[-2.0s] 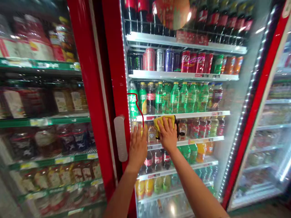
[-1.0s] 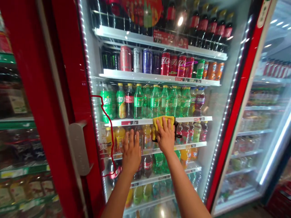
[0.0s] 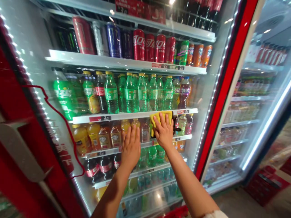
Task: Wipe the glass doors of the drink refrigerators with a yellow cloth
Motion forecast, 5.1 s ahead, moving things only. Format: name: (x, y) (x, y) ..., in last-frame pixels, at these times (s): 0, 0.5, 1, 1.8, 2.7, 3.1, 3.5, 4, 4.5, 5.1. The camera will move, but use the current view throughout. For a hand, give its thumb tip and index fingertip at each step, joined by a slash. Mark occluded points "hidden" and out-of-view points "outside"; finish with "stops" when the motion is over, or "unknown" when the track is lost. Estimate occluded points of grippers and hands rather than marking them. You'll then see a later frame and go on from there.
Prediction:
yellow and black cleaning cloth: (161, 123) (174, 124) (189, 125) (211, 116) (211, 126) (206, 134) (195, 135) (190, 135) (183, 135) (178, 142)
left hand: (138, 142)/(139, 128) (155, 139)/(158, 126) (165, 137)/(170, 126) (180, 134)/(187, 125) (182, 141)/(186, 133) (179, 143)/(184, 134) (177, 145)/(181, 135) (172, 146)/(176, 137) (168, 149)/(172, 138) (160, 152)/(163, 140)
right hand: (156, 128)/(153, 117) (170, 130)/(166, 121) (183, 130)/(183, 119) (206, 120)/(207, 110) (206, 125)/(213, 118) (200, 136)/(204, 128) (191, 139)/(191, 130) (186, 139)/(185, 131) (181, 140)/(177, 130) (176, 149)/(170, 139)

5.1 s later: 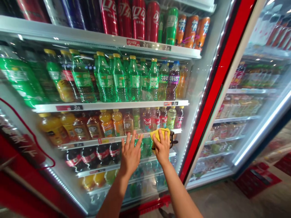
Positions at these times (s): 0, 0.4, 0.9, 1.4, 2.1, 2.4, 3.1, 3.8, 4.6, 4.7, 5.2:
yellow and black cleaning cloth: (161, 137) (163, 129) (151, 137) (142, 142) (117, 146) (118, 152) (93, 147) (70, 162) (48, 155) (46, 156) (39, 155)
left hand: (138, 148)/(142, 135) (126, 149)/(129, 136) (108, 154)/(111, 140) (96, 164)/(104, 148) (71, 171)/(81, 154) (57, 175)/(70, 157) (37, 183)/(55, 164) (3, 196)/(32, 170) outside/(2, 183) outside/(3, 183) outside/(0, 184)
right hand: (159, 146)/(152, 135) (156, 135)/(156, 122) (146, 145)/(144, 131) (138, 149)/(134, 136) (112, 154)/(106, 140) (116, 159)/(109, 147) (88, 154)/(81, 141) (65, 173)/(50, 166) (42, 166)/(31, 153) (37, 167)/(26, 156) (28, 168)/(11, 160)

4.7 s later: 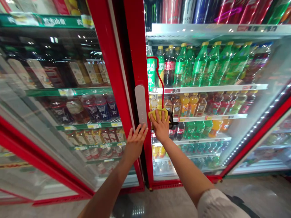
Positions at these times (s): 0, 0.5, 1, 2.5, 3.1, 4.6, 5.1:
yellow and black cleaning cloth: (160, 117) (158, 116) (150, 124) (154, 135) (153, 137) (168, 128) (179, 129)
left hand: (139, 139)/(148, 129) (141, 139)/(148, 128) (138, 142)/(143, 130) unknown
right hand: (155, 124)/(150, 116) (152, 123)/(146, 117) (150, 130)/(143, 126) (152, 142)/(146, 136) (150, 143)/(143, 138) (165, 136)/(160, 131) (176, 136)/(171, 129)

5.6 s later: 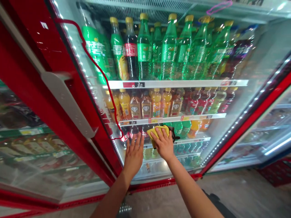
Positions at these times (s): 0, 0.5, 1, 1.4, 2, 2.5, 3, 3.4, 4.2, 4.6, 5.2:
yellow and black cleaning cloth: (160, 134) (171, 135) (180, 130) (181, 137) (198, 130) (210, 128) (219, 127) (220, 130) (234, 128) (242, 118) (231, 131)
left hand: (141, 150)/(144, 136) (154, 147)/(158, 133) (162, 144)/(166, 132) (161, 144)/(169, 134) (174, 142)/(183, 133) (188, 139)/(195, 132) (200, 136)/(209, 129) (205, 135)/(215, 129) (216, 134)/(227, 128) (219, 133)/(230, 128) (213, 137)/(226, 131)
right hand: (156, 141)/(150, 134) (170, 142)/(163, 135) (176, 138)/(172, 129) (178, 142)/(179, 131) (191, 132)/(199, 123) (202, 129)/(212, 121) (213, 128)/(221, 121) (216, 131)/(224, 124) (229, 129)/(237, 122) (236, 122)/(246, 113) (226, 132)/(235, 125)

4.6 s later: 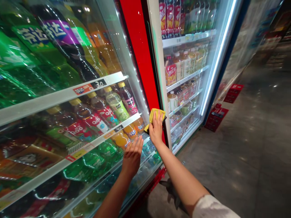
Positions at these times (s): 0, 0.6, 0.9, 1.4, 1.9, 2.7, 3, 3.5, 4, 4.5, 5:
yellow and black cleaning cloth: (156, 119) (157, 134) (157, 130) (158, 132) (158, 129) (157, 137) (147, 143) (139, 154) (135, 159) (119, 164) (102, 175)
left hand: (138, 152)/(144, 141) (138, 157)/(143, 146) (137, 159)/(142, 149) (141, 156)/(145, 149) (142, 156)/(145, 148) (141, 162)/(143, 155) (134, 166)/(136, 159) (119, 182)/(119, 174) (110, 192)/(108, 186) (101, 198)/(92, 198) (86, 211)/(72, 215)
right hand: (153, 126)/(155, 113) (155, 137)/(158, 126) (153, 134)/(156, 124) (154, 132)/(155, 124) (154, 131)/(154, 122) (153, 138)/(150, 134) (144, 145)/(139, 141) (136, 157)/(130, 155) (131, 163)/(124, 162) (115, 168)/(103, 168) (96, 180)/(81, 183)

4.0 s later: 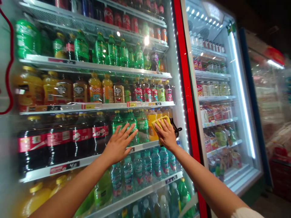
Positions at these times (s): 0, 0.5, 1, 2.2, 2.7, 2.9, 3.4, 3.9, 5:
yellow and black cleaning cloth: (164, 127) (153, 116) (141, 113) (125, 128) (120, 129) (121, 120) (110, 120) (92, 125) (49, 127)
left hand: (133, 147)/(138, 131) (127, 142)/(128, 125) (116, 140)/(115, 123) (97, 144)/(95, 125) (88, 152)/(86, 130) (80, 157)/(81, 136) (62, 167)/(64, 145) (49, 176)/(51, 153) (19, 191)/(20, 170)
right hand: (159, 132)/(154, 124) (148, 120)/(142, 113) (135, 118)/(130, 108) (121, 135)/(110, 132) (115, 138)/(105, 135) (114, 123)/(106, 118) (103, 127)/(93, 121) (83, 132)/(71, 126) (38, 134)/(24, 124)

